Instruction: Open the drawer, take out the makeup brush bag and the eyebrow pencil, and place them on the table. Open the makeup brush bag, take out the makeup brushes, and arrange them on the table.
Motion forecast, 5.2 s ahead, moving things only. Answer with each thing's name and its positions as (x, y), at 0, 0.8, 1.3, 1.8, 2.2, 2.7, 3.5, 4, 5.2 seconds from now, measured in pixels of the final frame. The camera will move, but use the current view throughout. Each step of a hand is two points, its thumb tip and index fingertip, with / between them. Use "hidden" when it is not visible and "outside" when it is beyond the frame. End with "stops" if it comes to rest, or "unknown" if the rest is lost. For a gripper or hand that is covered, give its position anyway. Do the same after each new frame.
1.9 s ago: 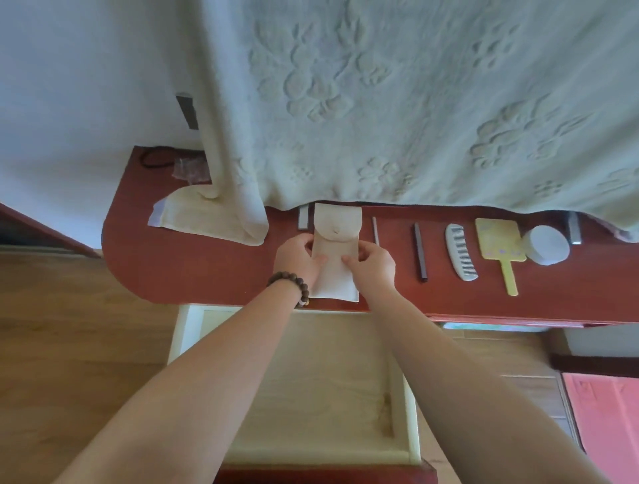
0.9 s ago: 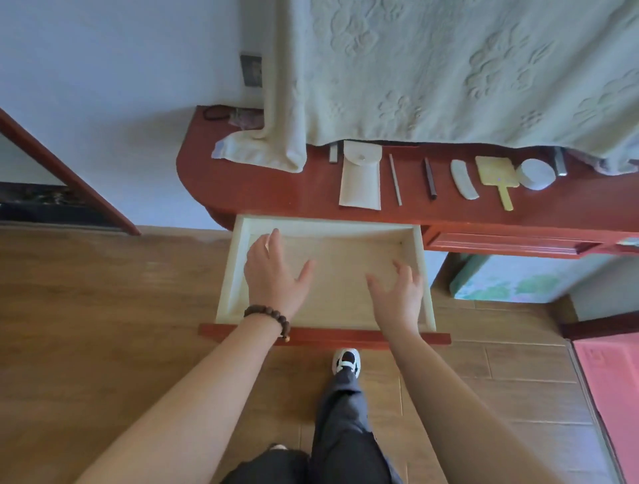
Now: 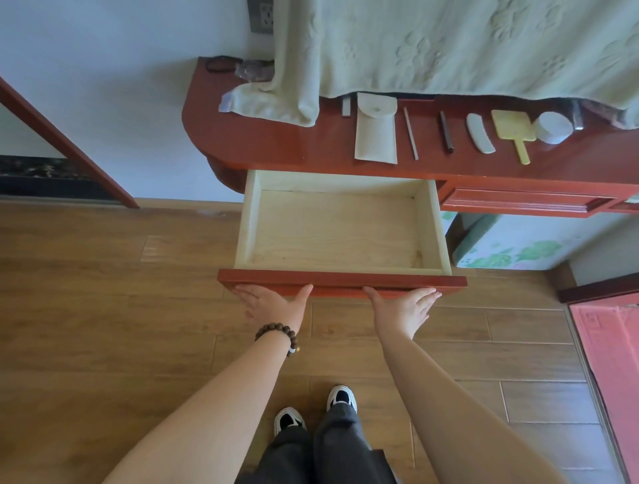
wooden drawer with red front: (342, 232) (342, 210) (341, 199) (341, 199) (360, 199) (360, 199) hidden hidden hidden
cream makeup brush bag: (376, 129) (376, 129) (376, 129) (376, 129) (376, 129) (376, 129) (403, 108) (411, 93) (393, 90)
left hand: (311, 282)/(237, 284) (314, 215)/(247, 214) (316, 176)/(253, 176) (308, 184)/(262, 178) (355, 149)/(336, 139) (383, 124)/(353, 115) (405, 98)/(396, 83) (429, 71)/(404, 68) (399, 84)/(387, 73)
right hand: (366, 284)/(433, 291) (362, 214)/(420, 224) (362, 178)/(416, 186) (366, 176)/(417, 182) (397, 164)/(407, 172) (399, 123)/(398, 115) (420, 95)/(416, 54) (434, 41)/(420, 46) outside

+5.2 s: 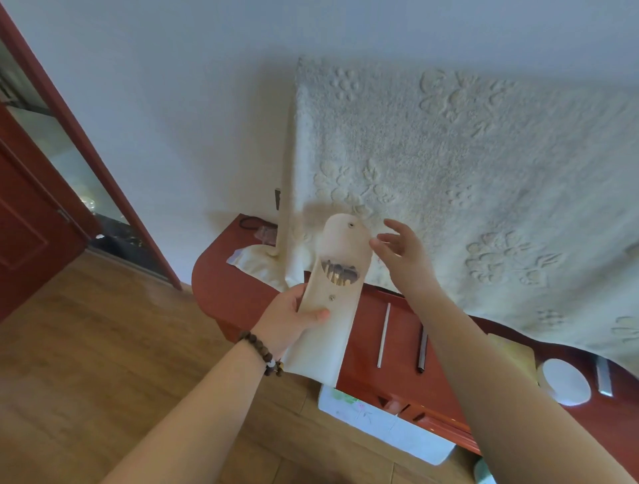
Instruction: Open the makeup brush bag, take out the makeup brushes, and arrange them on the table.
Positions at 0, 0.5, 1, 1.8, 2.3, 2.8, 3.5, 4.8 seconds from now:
cream makeup brush bag: (329, 314) (326, 308) (326, 312) (291, 327) (298, 333) (306, 331) (313, 342) (270, 338)
wider makeup brush in clear sleeve: hidden (351, 269) (354, 263) (363, 307) (364, 331) (359, 335) stops
slim makeup brush in clear sleeve: hidden hidden hidden hidden hidden hidden (342, 290) (327, 328)
left hand: (330, 314)/(329, 297) (331, 307)/(329, 287) (331, 309)/(328, 292) (294, 322)/(291, 310) (303, 329)/(296, 316) (310, 327)/(303, 314) (319, 339)/(313, 325) (275, 336)/(268, 324)
right hand: (372, 239)/(380, 224) (353, 270)/(358, 270) (365, 248)/(369, 249) (377, 277)/(378, 273) (364, 306)/(370, 299) (338, 282)/(342, 274) (348, 272)/(351, 268) (329, 290)/(343, 281)

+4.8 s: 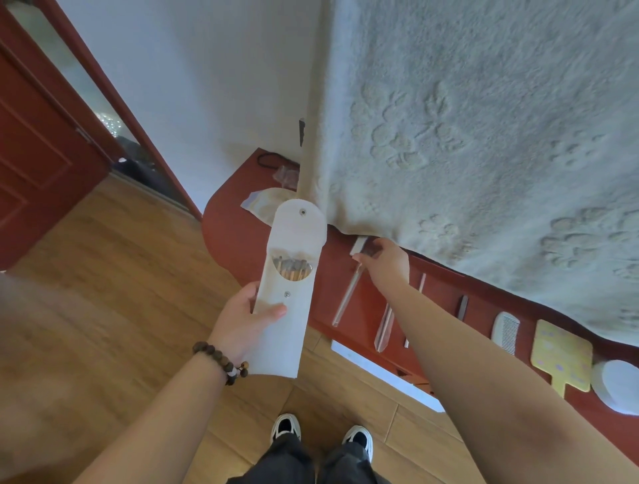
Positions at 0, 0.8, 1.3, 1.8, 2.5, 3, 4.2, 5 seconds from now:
cream makeup brush bag: (284, 304) (336, 300) (347, 306) (335, 302) (298, 290) (355, 293) (363, 287) (363, 287)
wider makeup brush in clear sleeve: (386, 321) (386, 321) (386, 321) (386, 321) (386, 321) (432, 310) (442, 332) (425, 323)
slim makeup brush in clear sleeve: (348, 293) hidden hidden hidden (359, 278) (393, 297) (409, 289) (403, 291)
thin silver-pink eyebrow pencil: (416, 304) (416, 304) (416, 304) (416, 304) (416, 304) (446, 308) (469, 309) (470, 309)
left hand: (288, 305)/(282, 290) (345, 287)/(346, 273) (351, 284)/(355, 280) (342, 281)/(343, 278) (302, 278)/(303, 270) (356, 284)/(351, 277) (435, 336)/(438, 308) (434, 344)/(429, 301)
right hand: (355, 252)/(372, 242) (368, 253)/(361, 246) (371, 271)/(362, 263) (372, 281)/(350, 267) (337, 297)/(353, 269) (372, 313)/(390, 283) (445, 322)/(447, 317) (436, 312)/(444, 315)

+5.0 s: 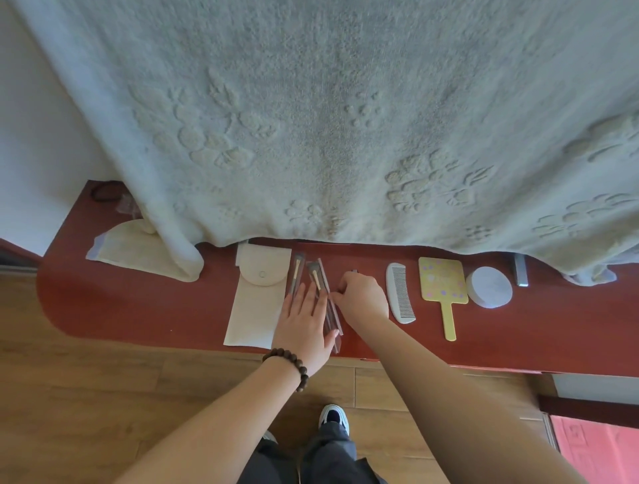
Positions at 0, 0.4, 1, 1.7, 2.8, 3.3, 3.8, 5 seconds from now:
wider makeup brush in clear sleeve: (326, 304) (318, 306) (313, 298) stops
thin silver-pink eyebrow pencil: (329, 296) (336, 293) (336, 294) (308, 343) (328, 303) stops
small silver-pink pencil cap: hidden hidden hidden (411, 238) (340, 297) stops
dark eyebrow pencil: (346, 300) (346, 300) (346, 300) (346, 300) hidden (363, 302) (364, 309) (359, 294)
left hand: (340, 322)/(324, 282) (329, 320)/(317, 279) (336, 300)/(337, 293) (312, 343)/(312, 341) (337, 299)/(324, 293) (329, 302)/(325, 290) (362, 316)/(362, 304) (368, 299)/(355, 300)
right hand: (334, 290)/(342, 289) (337, 280)/(335, 277) (345, 273)/(342, 272) (412, 234)/(405, 240) (339, 289)/(347, 292) (357, 292)/(368, 288) (372, 284)/(368, 281) (373, 287)/(376, 285)

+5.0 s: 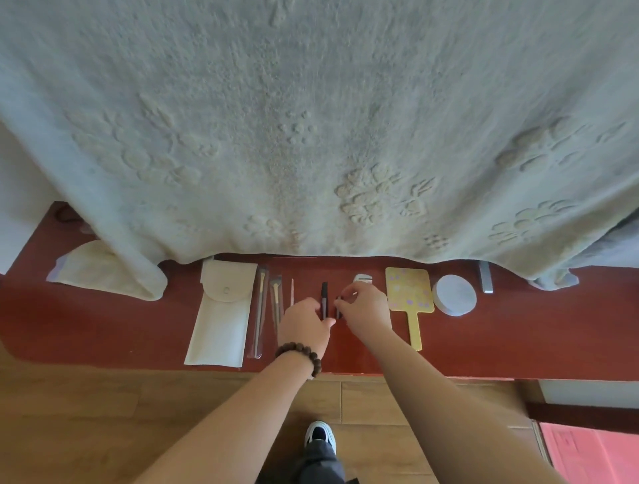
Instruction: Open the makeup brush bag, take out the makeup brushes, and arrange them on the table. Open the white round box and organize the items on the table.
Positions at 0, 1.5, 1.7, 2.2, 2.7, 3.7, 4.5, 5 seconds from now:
white round box: (454, 295) (459, 298) (452, 293) (527, 311) (554, 312) (498, 309) (487, 311) (489, 316)
left hand: (332, 311)/(320, 313) (399, 326)/(394, 308) (418, 318)/(410, 303) (537, 319)/(493, 290) (557, 314)/(530, 294) (474, 346)/(436, 291) (470, 346)/(433, 293) (470, 346)/(431, 294)
right hand: (337, 300)/(341, 297) (455, 319)/(470, 282) (444, 312)/(451, 267) (541, 330)/(508, 292) (595, 306)/(545, 290) (504, 271)/(497, 284) (473, 335)/(509, 288) (475, 332)/(515, 291)

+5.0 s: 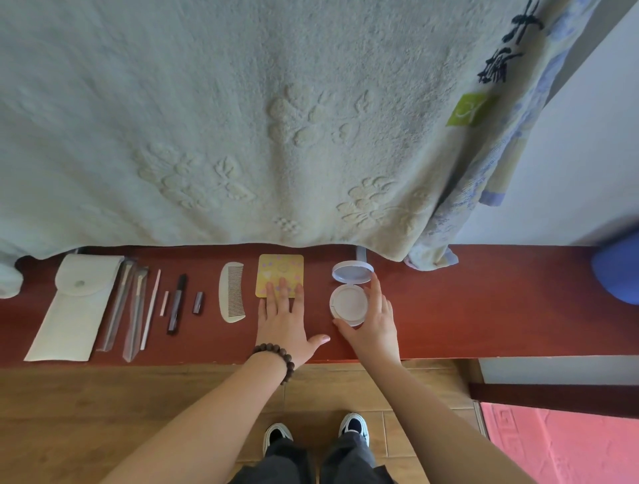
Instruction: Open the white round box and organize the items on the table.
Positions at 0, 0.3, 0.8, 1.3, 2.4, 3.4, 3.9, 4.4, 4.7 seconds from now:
dark eyebrow pencil: (177, 304) (177, 304) (177, 304) (177, 304) (177, 304) (177, 304) (177, 304) (176, 282) (174, 289)
white round box: (349, 298) (348, 298) (336, 287) stops
left hand: (331, 330)/(298, 279) (330, 330)/(298, 279) (331, 330)/(298, 279) (323, 320)/(296, 277) (90, 334)/(76, 292) (102, 343)/(112, 307) (97, 337)/(113, 298) (121, 338)/(130, 305) (142, 344)/(146, 304)
right hand: (333, 315)/(375, 272) (333, 317)/(373, 268) (322, 306)/(362, 254) (341, 309)/(369, 269) (87, 348)/(119, 303) (96, 332)/(119, 295) (109, 331)/(127, 298) (126, 322)/(151, 285) (124, 337)/(150, 300)

